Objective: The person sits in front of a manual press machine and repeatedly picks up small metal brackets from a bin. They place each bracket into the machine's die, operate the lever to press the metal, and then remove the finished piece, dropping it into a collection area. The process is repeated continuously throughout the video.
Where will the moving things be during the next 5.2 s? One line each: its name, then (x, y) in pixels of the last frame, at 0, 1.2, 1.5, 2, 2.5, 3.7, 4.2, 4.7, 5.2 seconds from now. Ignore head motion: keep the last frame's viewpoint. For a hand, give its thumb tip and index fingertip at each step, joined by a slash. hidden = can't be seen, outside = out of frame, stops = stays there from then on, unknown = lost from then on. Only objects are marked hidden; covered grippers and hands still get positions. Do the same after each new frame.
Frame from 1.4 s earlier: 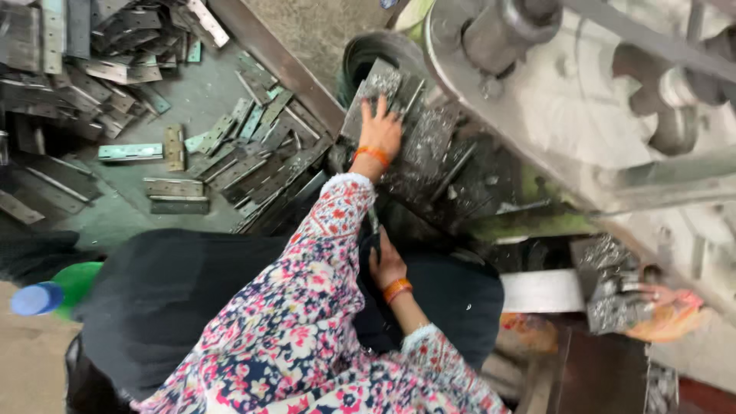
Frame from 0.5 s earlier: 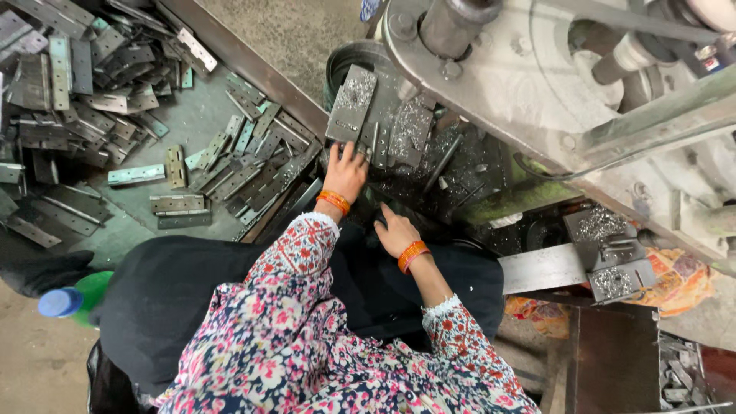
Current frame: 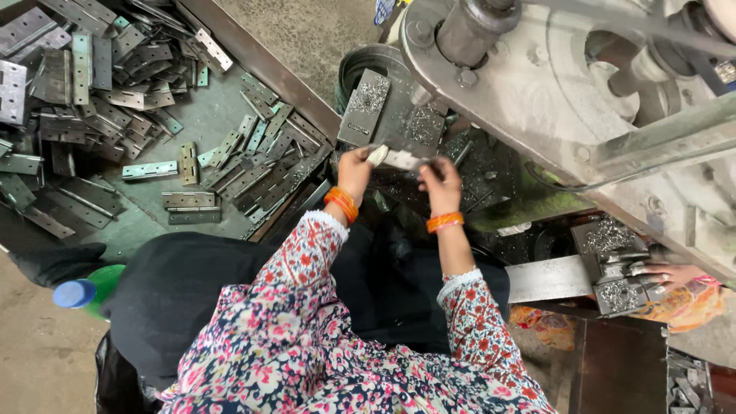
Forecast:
steel hinge with holes: (400, 160) (394, 121) (392, 121) (393, 120) (393, 116) (413, 99) (402, 90) stops
left hand: (377, 158)/(380, 142) (386, 156)/(382, 151) (389, 154)/(384, 148) (386, 150)/(385, 142) (387, 143)/(386, 133) (393, 127)/(392, 119) (316, 164)/(312, 145) (271, 182)/(266, 166) (267, 182)/(259, 166)
right hand: (424, 167)/(429, 159) (382, 241)/(395, 214) (387, 237)/(397, 212) (388, 238)/(396, 213) (379, 247)/(390, 219) (376, 248)/(389, 222) (387, 231)/(395, 211) (389, 225)/(396, 203) (391, 226)/(396, 203)

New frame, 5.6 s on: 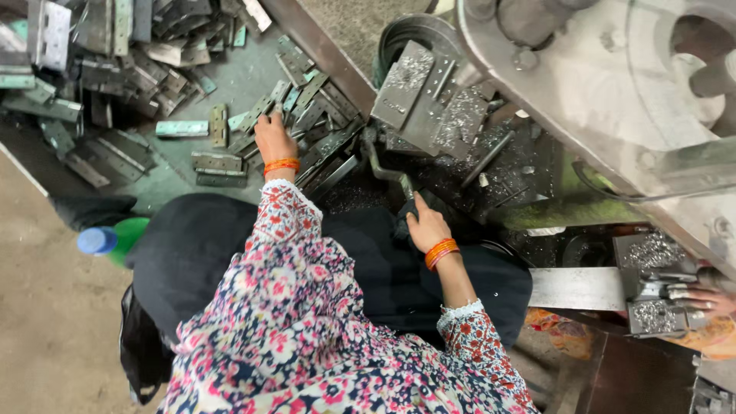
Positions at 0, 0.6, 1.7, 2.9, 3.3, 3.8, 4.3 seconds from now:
bent metal lever with black grip: (401, 178) (411, 184) (407, 182) (401, 184) (393, 193) stops
steel hinge with holes: (274, 115) (428, 109) (426, 105) (430, 97) (433, 98) (432, 93) (432, 91)
left hand: (283, 129)/(280, 108) (422, 130)/(426, 121) (415, 140)/(409, 134) (416, 121)/(415, 115) stops
right hand: (409, 215)/(417, 191) (409, 216)/(418, 191) (409, 209)/(417, 191) (406, 213)/(416, 193) (393, 230)/(407, 204) (405, 219)/(415, 199) (399, 225)/(413, 198)

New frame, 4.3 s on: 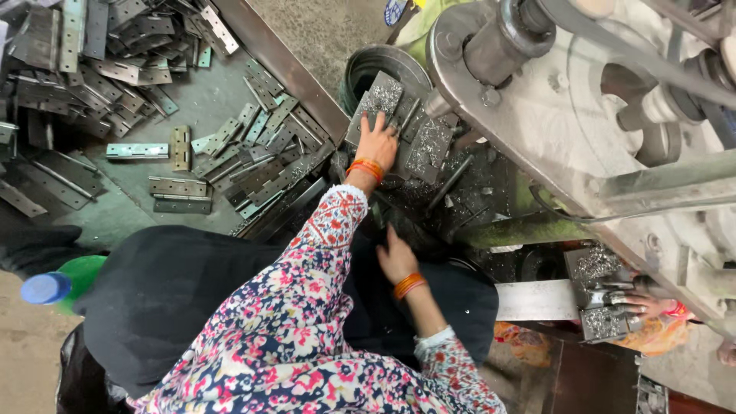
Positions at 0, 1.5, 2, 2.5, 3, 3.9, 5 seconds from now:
bent metal lever with black grip: (378, 214) (384, 230) (388, 214) (388, 214) (380, 217) (378, 221) (373, 222)
steel hinge with holes: (407, 117) (387, 170) (431, 139) (396, 155) (398, 140) (402, 137) (407, 118)
left hand: (393, 143)/(391, 139) (383, 192)/(386, 181) (392, 145)/(401, 135) (382, 180)/(382, 167) (385, 162)/(384, 154) (389, 166)/(388, 157) (392, 142)/(392, 133)
right hand: (379, 247)/(391, 219) (385, 248)/(394, 230) (446, 157)/(452, 151) (398, 191)/(395, 170) (376, 256)/(390, 229) (373, 257)/(389, 230) (368, 257)/(381, 231)

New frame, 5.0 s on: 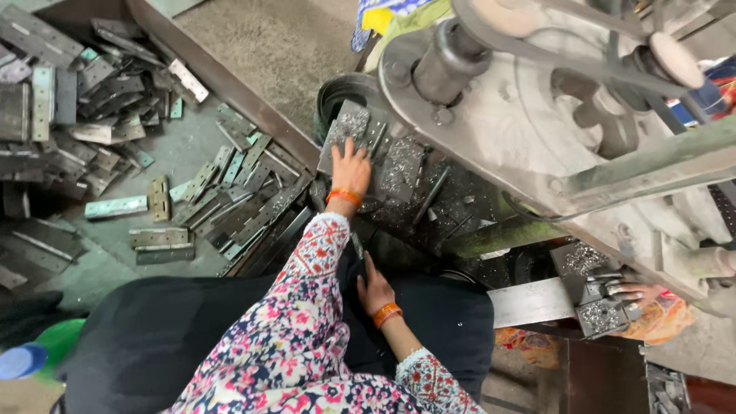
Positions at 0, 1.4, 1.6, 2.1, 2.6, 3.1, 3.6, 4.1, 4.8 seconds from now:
bent metal lever with black grip: (357, 243) (354, 225) (352, 224) (359, 224) (360, 228) (363, 227) (359, 235) stops
steel hinge with holes: hidden (231, 210) (235, 207) (241, 203) (352, 165) (368, 163) (371, 152) (374, 146) (376, 135)
left hand: (366, 164)/(365, 156) (252, 212)/(247, 207) (254, 217)/(250, 212) (255, 218)/(253, 207) (349, 178)/(350, 167) (360, 189)/(358, 181) (361, 183)/(361, 173) (360, 170)/(359, 162) (363, 164)/(363, 154)
right hand: (358, 277)/(367, 250) (372, 258)/(376, 233) (371, 256)/(375, 232) (371, 257)/(376, 232) (369, 258)/(374, 234) (368, 258)/(375, 232) (362, 273)/(371, 246) stops

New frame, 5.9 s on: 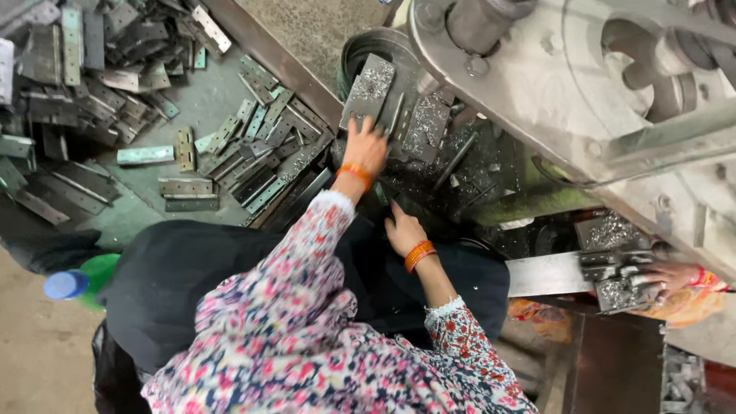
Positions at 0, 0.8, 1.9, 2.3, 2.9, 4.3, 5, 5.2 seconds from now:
bent metal lever with black grip: (379, 192) (382, 193) (377, 208) (372, 206) (378, 206) (377, 191) stops
steel hinge with holes: (394, 117) (408, 148) (396, 121) (392, 112) (398, 102) (406, 85) stops
left hand: (379, 147)/(381, 138) (380, 147)/(375, 140) (383, 144)/(383, 134) (386, 133)/(383, 127) (390, 124)/(388, 120) (320, 135)/(319, 134) (259, 173)/(253, 157) (267, 162)/(251, 145)
right hand: (388, 220)/(394, 199) (425, 166)/(435, 151) (373, 246)/(387, 219) (374, 237)/(386, 212) (381, 233)/(388, 213) (388, 224)/(394, 202) stops

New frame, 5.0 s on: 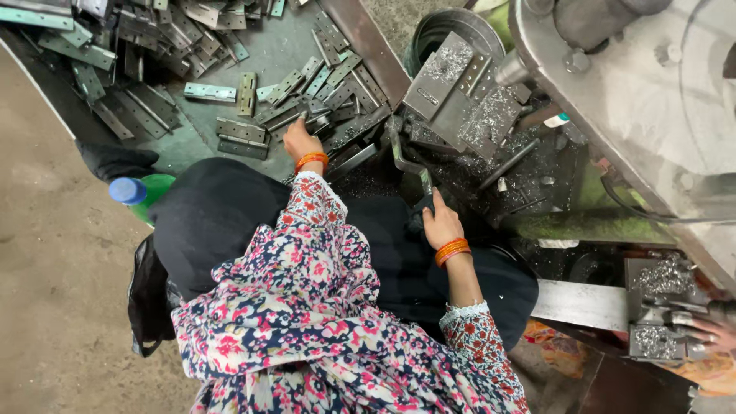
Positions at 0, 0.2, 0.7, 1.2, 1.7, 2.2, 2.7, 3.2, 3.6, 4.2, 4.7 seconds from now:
bent metal lever with black grip: (422, 171) (423, 173) (425, 171) (425, 173) (423, 177) (421, 181) (415, 186) (418, 183) (419, 184) (416, 187) (412, 192)
steel hinge with holes: (314, 115) (311, 109) (292, 99) (377, 57) (457, 115) (451, 104) (453, 99) (457, 99) (457, 101) (463, 91) (465, 87)
left hand: (305, 134)/(302, 117) (315, 124)/(303, 104) (295, 103)/(283, 87) (387, 72)/(374, 50) (443, 136)/(446, 118) (438, 130)/(435, 126) (441, 127)/(438, 122) (441, 130)/(436, 127) (439, 128)/(438, 124) (444, 115)/(445, 108) (447, 110)/(452, 98)
right hand: (425, 210)/(436, 187) (426, 209)/(437, 187) (426, 208)/(437, 186) (424, 208)/(437, 185) (422, 209)/(432, 186) (417, 211)/(431, 188) (409, 221)/(424, 196) (412, 220)/(426, 196) (416, 215)/(429, 194) (413, 216)/(428, 194) (407, 225)/(421, 205)

